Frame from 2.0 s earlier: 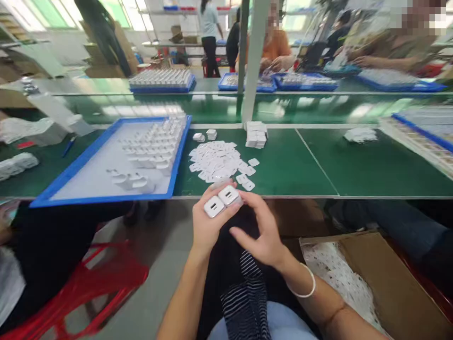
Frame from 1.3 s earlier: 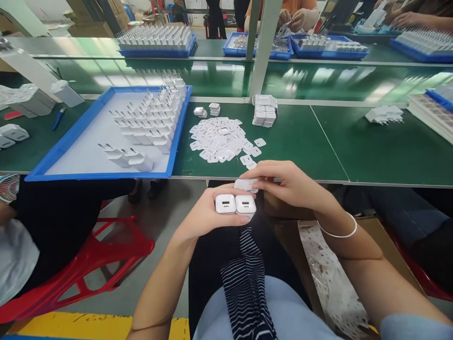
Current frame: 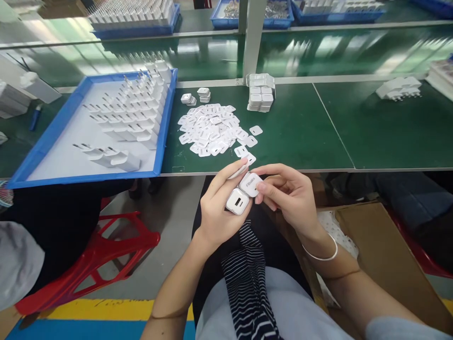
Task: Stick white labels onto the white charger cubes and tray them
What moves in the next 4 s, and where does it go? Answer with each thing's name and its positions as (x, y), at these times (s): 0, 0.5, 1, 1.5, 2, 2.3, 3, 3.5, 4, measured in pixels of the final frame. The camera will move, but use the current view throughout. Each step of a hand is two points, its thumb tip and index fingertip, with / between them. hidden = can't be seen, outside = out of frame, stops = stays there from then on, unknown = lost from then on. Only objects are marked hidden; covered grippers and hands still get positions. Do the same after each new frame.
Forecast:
pair of white charger cubes: (243, 194) (242, 198) (244, 200) (234, 196) (237, 201) (236, 191) (240, 188) stops
white square label: (251, 183) (249, 188) (250, 189) (242, 189) (247, 198) (245, 187) (247, 181) stops
white square label: hidden hidden hidden hidden (241, 175) (255, 165) (245, 189) (241, 193) (240, 196)
left hand: (254, 192)/(254, 169) (253, 195)/(255, 173) (252, 195)/(258, 175) (253, 200)/(250, 177) (257, 215)/(255, 190) (256, 202)/(252, 179) (256, 185)/(256, 163) (253, 187)/(256, 166) (251, 187)/(258, 170)
right hand: (255, 185)/(252, 175) (253, 188)/(250, 178) (252, 186)/(259, 175) (246, 184)/(249, 166) (249, 172)/(241, 175) (260, 166)/(256, 162) (246, 194)/(248, 180) (243, 195)/(243, 183) (238, 197)/(250, 187)

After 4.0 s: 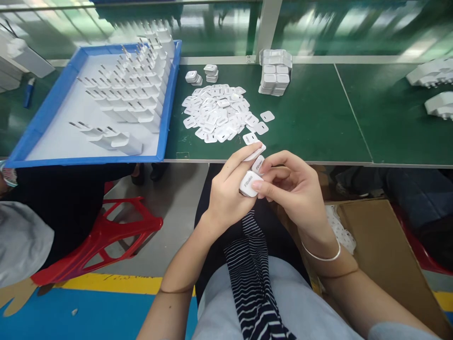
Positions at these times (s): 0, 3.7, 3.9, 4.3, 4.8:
pair of white charger cubes: (253, 177) hidden hidden hidden (50, 136)
white charger cube: hidden (399, 68) (401, 70) (296, 157) (242, 194)
white charger cube: hidden (435, 65) (438, 66) (313, 137) (262, 183)
right hand: (249, 186)/(262, 176) (388, 74)/(408, 60) (387, 78)/(424, 56) (293, 161)/(343, 130) (278, 182)/(276, 162)

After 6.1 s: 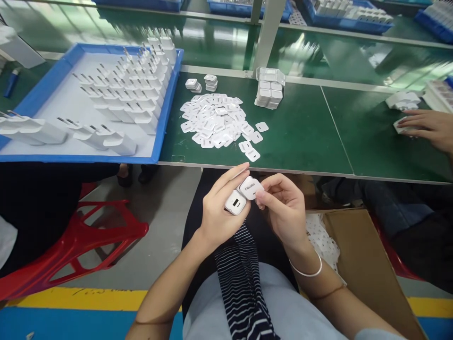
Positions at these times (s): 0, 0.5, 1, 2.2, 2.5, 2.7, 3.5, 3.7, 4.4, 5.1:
white charger cube: (248, 190) (248, 191) (252, 191) (255, 200) (252, 201) (247, 190) (245, 189) (246, 191) stops
white square label: (251, 188) (253, 188) (254, 189) (254, 200) (252, 201) (246, 188) hidden hidden hidden (248, 191)
white square label: hidden hidden hidden hidden (265, 168) (252, 198) (239, 204) stops
left hand: (248, 195)/(253, 174) (249, 196)/(257, 175) (252, 197)/(259, 176) (256, 208)/(266, 189) (256, 212)/(261, 190) (254, 204)/(257, 181) (259, 204)/(235, 156) (259, 205)/(234, 157) (259, 209)/(233, 159) (261, 208)/(233, 158)
right hand: (255, 192)/(260, 193) (255, 192)/(261, 194) (257, 192)/(275, 190) (255, 187)/(256, 163) (261, 172)/(260, 172) (251, 203)/(252, 188) (238, 205)/(238, 198) (238, 207)/(238, 198) (238, 207)/(238, 199) (236, 210)/(245, 195)

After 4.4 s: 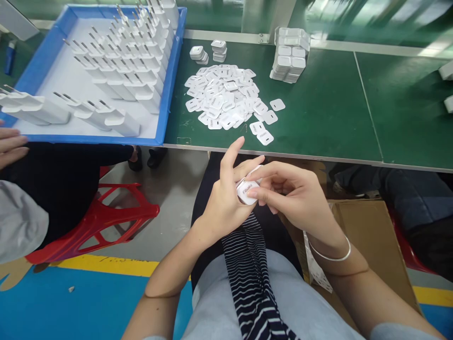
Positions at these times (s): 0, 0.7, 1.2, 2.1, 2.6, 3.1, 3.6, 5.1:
white charger cube: (247, 192) (247, 192) (246, 193) (239, 196) (177, 206) (151, 196) (75, 133) (119, 125)
white charger cube: (256, 174) (259, 177) (259, 177) (258, 183) (234, 164) (151, 124) (143, 124) (143, 124)
white square label: hidden (259, 176) (260, 176) (261, 183) (229, 172) hidden hidden hidden
left hand: (269, 196)/(243, 139) (272, 195)/(243, 138) (273, 199)/(248, 143) (268, 203)/(249, 153) (178, 185)/(179, 193) (156, 196)/(146, 183) (101, 136)/(56, 114) (240, 189)/(233, 192)
right hand: (247, 193)/(247, 185) (244, 196)/(255, 180) (243, 193)/(258, 171) (265, 176)/(250, 164) (239, 159)/(229, 153) (145, 127)/(116, 111) (186, 136)/(178, 121) (234, 203)/(237, 190)

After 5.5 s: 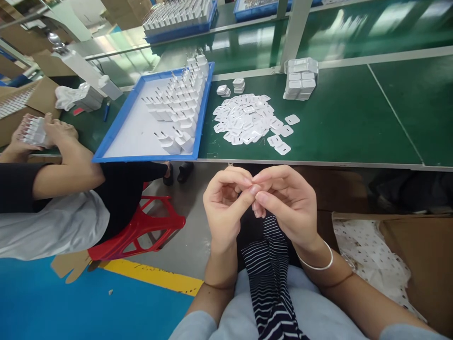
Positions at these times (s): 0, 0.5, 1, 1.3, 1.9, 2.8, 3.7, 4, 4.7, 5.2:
left hand: (258, 185)/(251, 188) (214, 185)/(211, 198) (236, 177)/(245, 201) (252, 168)/(255, 190) (253, 161)/(257, 182) (255, 156)/(254, 176) (276, 181)/(250, 185) (275, 184)/(254, 194) (271, 179)/(252, 190) (260, 175)/(244, 187)
right hand: (255, 196)/(256, 182) (258, 186)/(257, 171) (253, 175)/(254, 201) (260, 164)/(264, 190) (262, 158)/(264, 182) (265, 154)/(263, 178) (267, 151)/(257, 174) (268, 149)/(257, 174) (277, 161)/(270, 177) (266, 173)/(268, 177)

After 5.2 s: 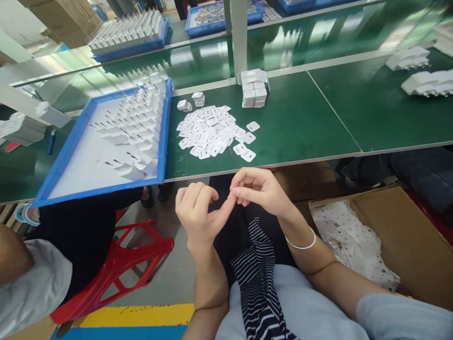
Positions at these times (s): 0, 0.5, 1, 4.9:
left hand: (230, 190)/(215, 207) (225, 186)/(212, 203) (222, 183)/(212, 200) unknown
right hand: (230, 191)/(235, 193) (227, 186)/(228, 190) (225, 183)/(228, 188) unknown

